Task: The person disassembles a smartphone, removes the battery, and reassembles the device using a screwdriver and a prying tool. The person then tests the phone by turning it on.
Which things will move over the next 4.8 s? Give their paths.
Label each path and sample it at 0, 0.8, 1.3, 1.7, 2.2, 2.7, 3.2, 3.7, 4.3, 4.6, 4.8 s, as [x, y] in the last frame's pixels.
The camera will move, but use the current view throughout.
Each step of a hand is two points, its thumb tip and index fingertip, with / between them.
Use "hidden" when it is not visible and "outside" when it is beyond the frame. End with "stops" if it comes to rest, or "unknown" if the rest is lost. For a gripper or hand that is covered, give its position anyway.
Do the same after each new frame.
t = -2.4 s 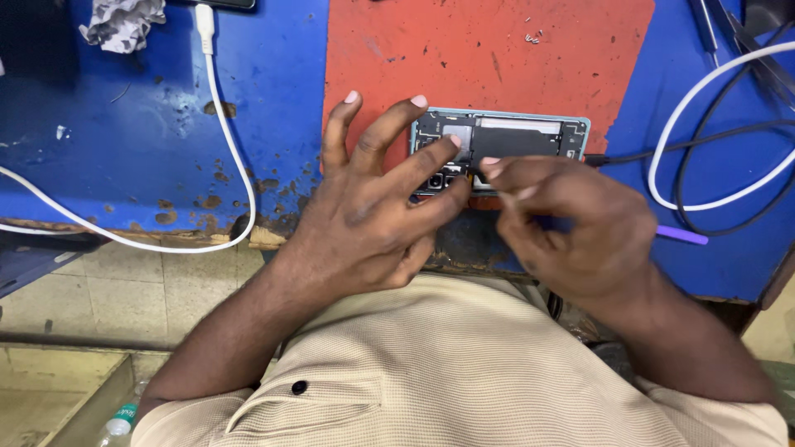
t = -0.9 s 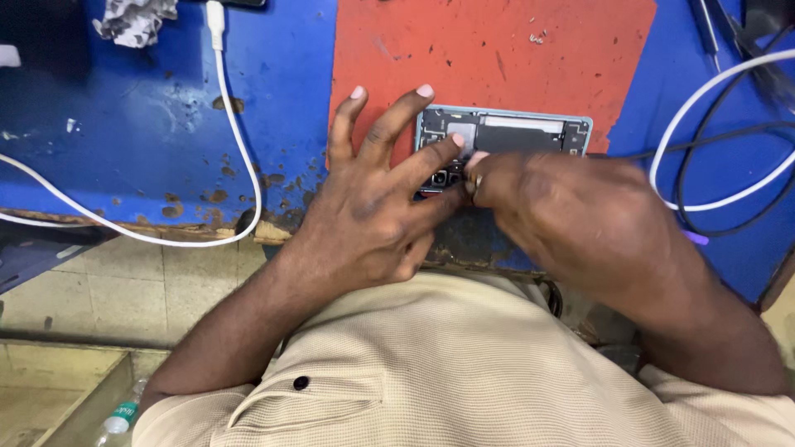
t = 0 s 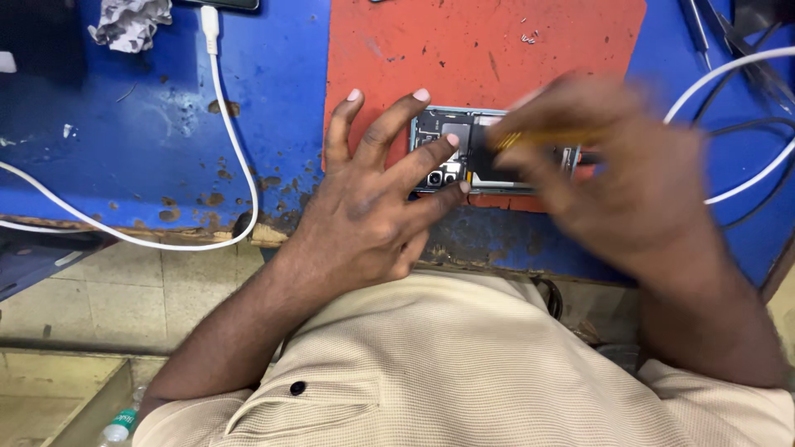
gold precision screwdriver: [547, 137] [680, 55] [506, 154] [499, 153] [502, 154] [468, 172] [431, 192] [421, 192] [454, 179] [474, 171] [473, 187]
left hand: [425, 228]/[453, 201] [422, 198]/[428, 101] [416, 197]/[429, 94] [416, 197]/[428, 94] [418, 196]/[431, 96] [405, 192]/[425, 92] [414, 195]/[420, 92] [411, 196]/[419, 92] [408, 196]/[418, 91] [408, 192]/[418, 89] [401, 196]/[417, 92]
right hand: [518, 158]/[542, 116] [625, 82]/[704, 40] [479, 171]/[529, 136] [473, 173]/[522, 140] [477, 171]/[524, 143] [448, 217]/[466, 218] [411, 209]/[427, 179] [421, 216]/[423, 184] [426, 235]/[406, 215] [422, 209]/[421, 189] [433, 219]/[423, 201]

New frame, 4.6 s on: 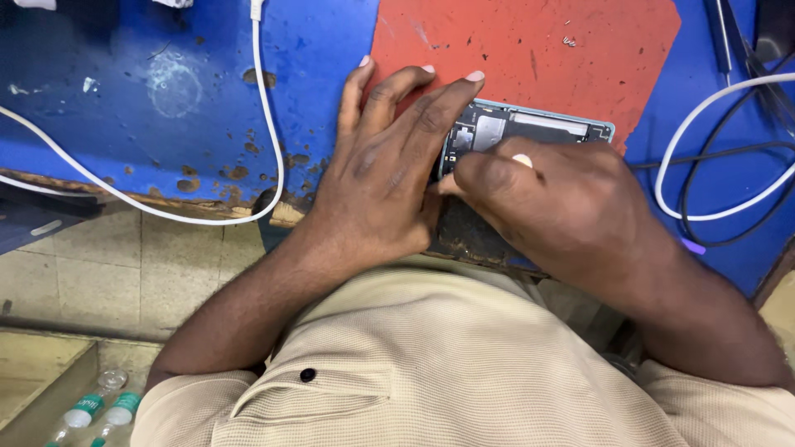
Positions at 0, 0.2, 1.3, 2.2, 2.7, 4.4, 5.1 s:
light blue smartphone with open back: [527, 142] [527, 142] [527, 142] [527, 142] [527, 142] [535, 154] [541, 154]
gold precision screwdriver: [520, 163] [522, 177] [465, 179] hidden hidden [688, 92] [688, 92]
left hand: [439, 182]/[473, 75] [432, 186]/[472, 79] [434, 187]/[472, 81] [448, 188]/[471, 76] [449, 186]/[472, 75] [459, 202]/[483, 106] [455, 206]/[485, 116]

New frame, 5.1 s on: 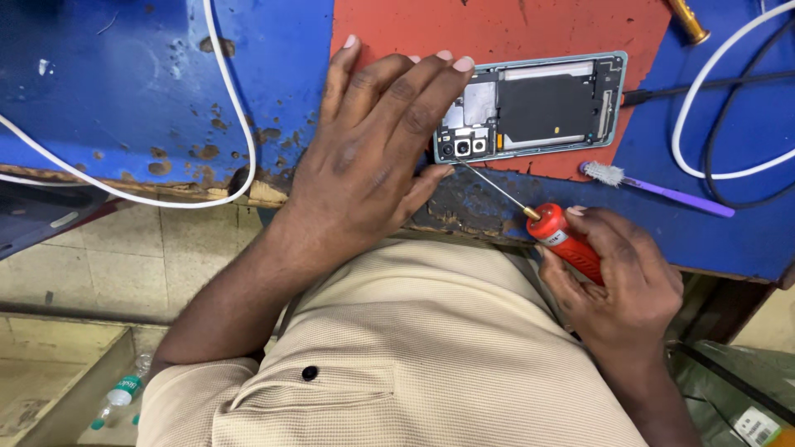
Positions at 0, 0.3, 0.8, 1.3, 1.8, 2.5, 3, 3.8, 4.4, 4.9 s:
light blue smartphone with open back: [530, 108] [530, 107] [536, 99] [540, 101] [539, 103] [533, 93] stops
gold precision screwdriver: [684, 15] [684, 15] [684, 15] [684, 15] [684, 15] [684, 15] [684, 15] [684, 15] [684, 15] [721, 21]
red rotary tool with metal tip: [563, 241] [560, 241] [543, 251] [519, 268] [508, 274] [491, 247] [631, 214] outside hidden hidden
left hand: [442, 174]/[459, 66] [446, 175]/[452, 73] [461, 184]/[452, 84] [443, 177]/[452, 93] [448, 173]/[444, 90] [448, 177]/[438, 76] [427, 175]/[439, 140] [413, 172]/[440, 147] [423, 186]/[441, 149] [451, 193]/[444, 109]
right hand: [545, 245]/[579, 214] [547, 244]/[574, 214] [527, 258]/[558, 222] [498, 280]/[537, 240] [485, 285]/[524, 246] [474, 261]/[515, 218] [596, 210]/[671, 191] [734, 201]/outside unknown

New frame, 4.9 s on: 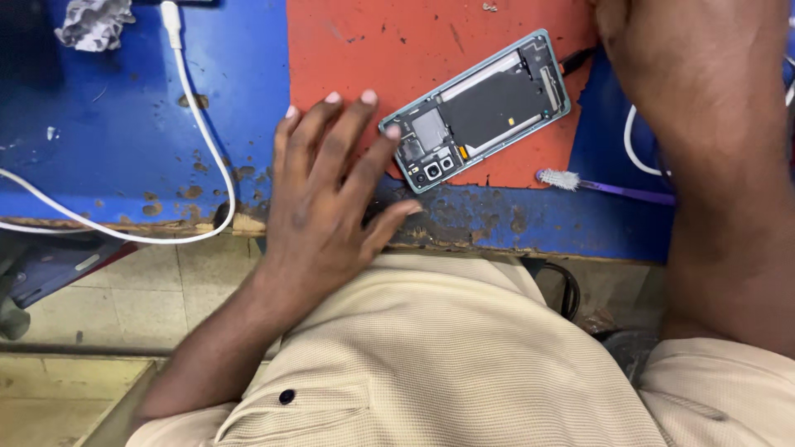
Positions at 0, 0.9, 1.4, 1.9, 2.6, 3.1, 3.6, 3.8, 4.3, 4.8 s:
light blue smartphone with open back: [476, 112] [484, 41] [486, 44] [484, 50] [482, 93] [498, 104] stops
gold precision screwdriver: [627, 17] [614, 55] [600, 45] [598, 47] [580, 146] [540, 176] outside outside outside outside
left hand: [415, 211]/[393, 136] [443, 44]/[422, 30] [446, 36]/[437, 16] [440, 41]/[430, 23] outside [358, 19]/outside outside outside outside [474, 41]/[462, 6]

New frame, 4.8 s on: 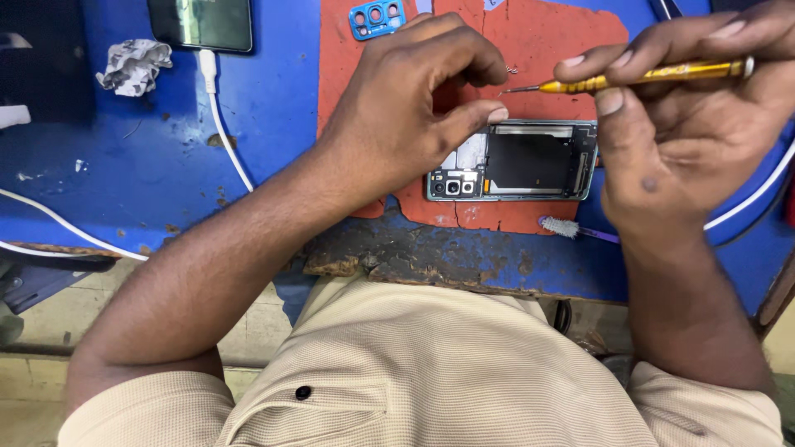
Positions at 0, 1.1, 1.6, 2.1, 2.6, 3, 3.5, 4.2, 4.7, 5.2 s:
gold precision screwdriver: [640, 77] [615, 113] [496, 135] [475, 134] [521, 99] [497, 125] [487, 134] [477, 136] [482, 124] [488, 111]
left hand: [498, 109]/[490, 80] [493, 128]/[483, 96] [411, 9]/[396, 66] [395, 15]/[388, 53] [404, 14]/[397, 53] [398, 11]/[390, 52] [399, 13]/[386, 47] [402, 10]/[388, 54] [397, 17]/[395, 48] [401, 19]/[398, 41]
right hand: [613, 84]/[708, 24] [584, 114]/[655, 75] [492, 129]/[511, 130] [461, 146]/[475, 125] [487, 103]/[522, 86] [479, 127]/[517, 107] [464, 127]/[508, 124] [448, 142]/[497, 130] [468, 145]/[458, 137] [454, 129]/[487, 102]

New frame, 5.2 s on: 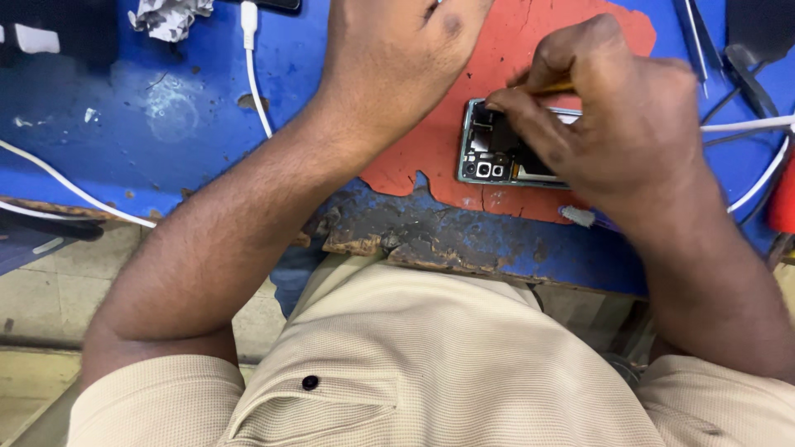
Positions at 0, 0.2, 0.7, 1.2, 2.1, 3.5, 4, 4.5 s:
gold precision screwdriver: [547, 88] [545, 88] [542, 89] [529, 88] [676, 39] [664, 95] [669, 149] [573, 203]
left hand: outside/[460, 11] outside/[455, 13] outside/[455, 13] outside/[453, 12] outside/[464, 30] [536, 92]/[528, 81] [527, 81]/[526, 67] [521, 68]/[521, 60]
right hand: [506, 106]/[551, 77] [490, 100]/[536, 78] [500, 108]/[540, 79] [499, 106]/[535, 72] [598, 73]/[649, 20] [625, 106]/[705, 87] [619, 145]/[708, 137] [550, 193]/[595, 205]

